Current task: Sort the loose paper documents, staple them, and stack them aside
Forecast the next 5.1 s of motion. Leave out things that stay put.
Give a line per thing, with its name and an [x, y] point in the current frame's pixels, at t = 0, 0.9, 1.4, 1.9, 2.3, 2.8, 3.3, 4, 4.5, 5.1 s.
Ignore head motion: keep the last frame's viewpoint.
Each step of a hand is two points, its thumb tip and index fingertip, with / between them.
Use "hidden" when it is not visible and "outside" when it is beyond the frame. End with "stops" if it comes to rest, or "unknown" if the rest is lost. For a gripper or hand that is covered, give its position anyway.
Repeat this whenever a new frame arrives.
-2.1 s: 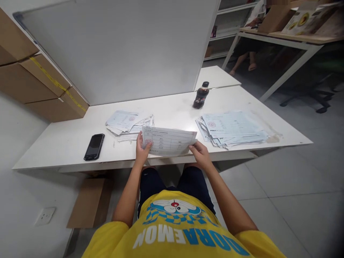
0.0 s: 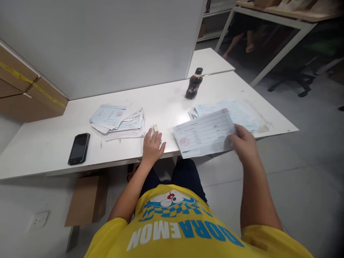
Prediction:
pale blue form with red stamp: [204, 133] [228, 118] stops
pale blue PONY form with red stamp: [109, 115] [109, 115] [116, 119] [176, 133] [171, 138] [176, 154] [175, 141] [178, 149] [174, 145] [169, 142]
white paper sheets: hidden hidden hidden [108, 119] [122, 119] [168, 136] [165, 122] [171, 130] [169, 126] [166, 120]
left hand: [164, 143]/[162, 135] [134, 125]/[126, 117] [125, 132]/[129, 128] [125, 125]/[117, 118] [127, 135]/[130, 131] [157, 155]/[163, 152] [152, 144]/[155, 143] [159, 145]/[161, 144] [163, 138]/[165, 137] [144, 128]/[147, 125]
right hand: [229, 137]/[226, 125] [174, 139]/[171, 132] [174, 137]/[173, 132] [188, 138]/[188, 131] [187, 139]/[184, 134] [186, 134]/[183, 131] [185, 136]/[183, 133] [191, 134]/[183, 129] unknown

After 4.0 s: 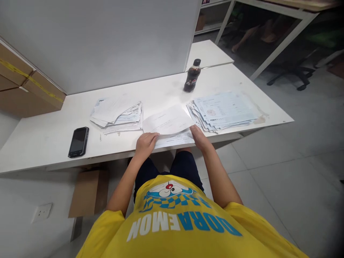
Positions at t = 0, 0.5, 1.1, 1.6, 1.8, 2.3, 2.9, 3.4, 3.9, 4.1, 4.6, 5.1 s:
pale blue PONY form with red stamp: [175, 139] [171, 136] [167, 133] [174, 137] [175, 137] [163, 133] [159, 138] [164, 139] [178, 147] [174, 138] [174, 138] [217, 118]
white paper sheets: [168, 121] [166, 117] [163, 110] [169, 115] [170, 116] [219, 106] [217, 112] [217, 112] [217, 112] [217, 112] [217, 112] hidden
left hand: [157, 136]/[159, 136] [161, 130]/[163, 129] [141, 119]/[144, 116] [169, 134]/[170, 126] [171, 136]/[173, 128] [168, 147]/[159, 128] [151, 150]/[157, 133] [169, 157]/[174, 141] [151, 128]/[152, 122] [163, 126]/[163, 120] [162, 127]/[164, 121] [116, 122]/[113, 117]

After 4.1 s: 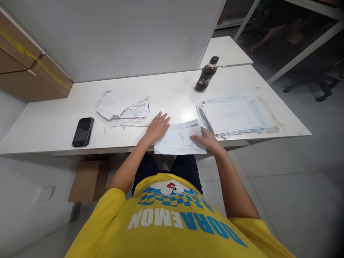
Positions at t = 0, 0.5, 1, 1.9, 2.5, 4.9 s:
pale blue PONY form with red stamp: [179, 138] [179, 138] [227, 122] [230, 121] stops
white paper sheets: [119, 102] [119, 102] [116, 105] [163, 151] [169, 151] hidden
left hand: [169, 124]/[170, 118] [168, 125]/[171, 120] [121, 116]/[118, 110] [144, 153]/[147, 147] [139, 155]/[141, 149] [124, 113]/[123, 104]
right hand: [191, 136]/[191, 131] [191, 134]/[189, 129] [242, 117]/[247, 110] [184, 137]/[183, 131] [187, 144]/[187, 138] unknown

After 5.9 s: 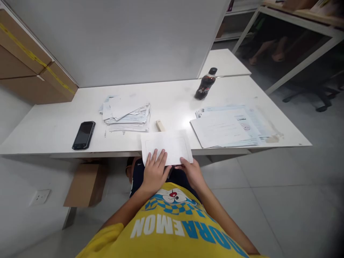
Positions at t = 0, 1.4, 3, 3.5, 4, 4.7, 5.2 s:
white paper sheets: [167, 147] [177, 150] [175, 106] [234, 109] [225, 128] [229, 130] [232, 130]
PONY forms with short table: [123, 106] [123, 106] [123, 106] [123, 106] [124, 106] [161, 132] [151, 140]
left hand: [169, 167]/[170, 154] [168, 141]/[169, 130] [142, 123]/[148, 121] [136, 113]/[135, 100] [118, 116]/[121, 117] [138, 150]/[141, 136] [141, 156]/[144, 144]
right hand: [180, 157]/[178, 154] [191, 155]/[190, 154] [178, 143]/[172, 136] [239, 123]/[240, 116] [242, 127]/[249, 122] [186, 133]/[183, 133] [251, 135]/[254, 127]

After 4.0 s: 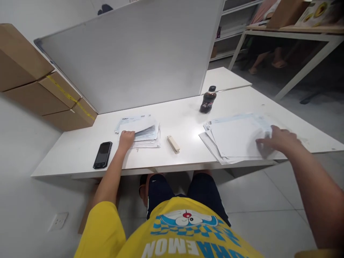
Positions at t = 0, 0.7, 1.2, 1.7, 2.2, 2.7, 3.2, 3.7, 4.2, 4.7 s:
white paper sheets: [239, 137] [243, 138] [246, 138] [247, 143] stops
PONY forms with short table: [138, 125] [174, 146] [165, 155] [171, 156] [187, 161] [188, 163] [186, 163] [186, 164] [192, 172] [190, 166]
left hand: [133, 135]/[135, 135] [153, 166]/[155, 152] [156, 171]/[159, 159] [165, 170]/[167, 164] [161, 163]/[162, 160] [161, 165]/[160, 163] [163, 165]/[166, 163] [163, 166]/[171, 164] [173, 172]/[173, 168] [174, 169]/[173, 166]
right hand: [258, 135]/[266, 129] [198, 145]/[196, 145] [270, 142]/[272, 134] [181, 164]/[180, 155] [202, 158]/[200, 158] [205, 160]/[204, 156] [202, 160]/[203, 155] [204, 159]/[201, 158] [213, 173]/[211, 173] [210, 169]/[209, 164]

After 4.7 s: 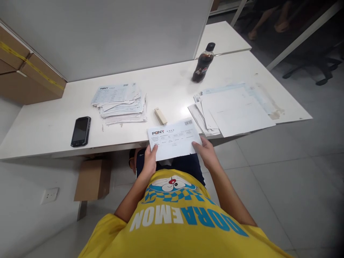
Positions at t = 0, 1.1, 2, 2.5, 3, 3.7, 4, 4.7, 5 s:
PONY forms with short table: [174, 140] [175, 132] [176, 141] [282, 80] [221, 107] [223, 104] stops
PONY form with full table: [115, 94] [115, 94] [115, 94] [115, 94] [116, 100] [149, 137] [152, 146] [160, 147] [171, 151]
white paper sheet: hidden hidden hidden hidden hidden [114, 92] [114, 92] [117, 104] [148, 141]
left hand: [158, 144]/[157, 141] [161, 137]/[163, 137] [168, 147]/[167, 143] [137, 105]/[130, 93] [130, 110]/[133, 111] [165, 160]/[170, 162] [136, 113]/[136, 108] [122, 119]/[122, 122] [157, 155]/[155, 153]
right hand: [192, 141]/[192, 138] [171, 125]/[163, 126] [180, 158]/[170, 146] [246, 113]/[250, 95] [225, 120]/[216, 112] [162, 141]/[157, 142] [165, 145]/[165, 146] [173, 145]/[173, 144] [173, 141]/[172, 145]

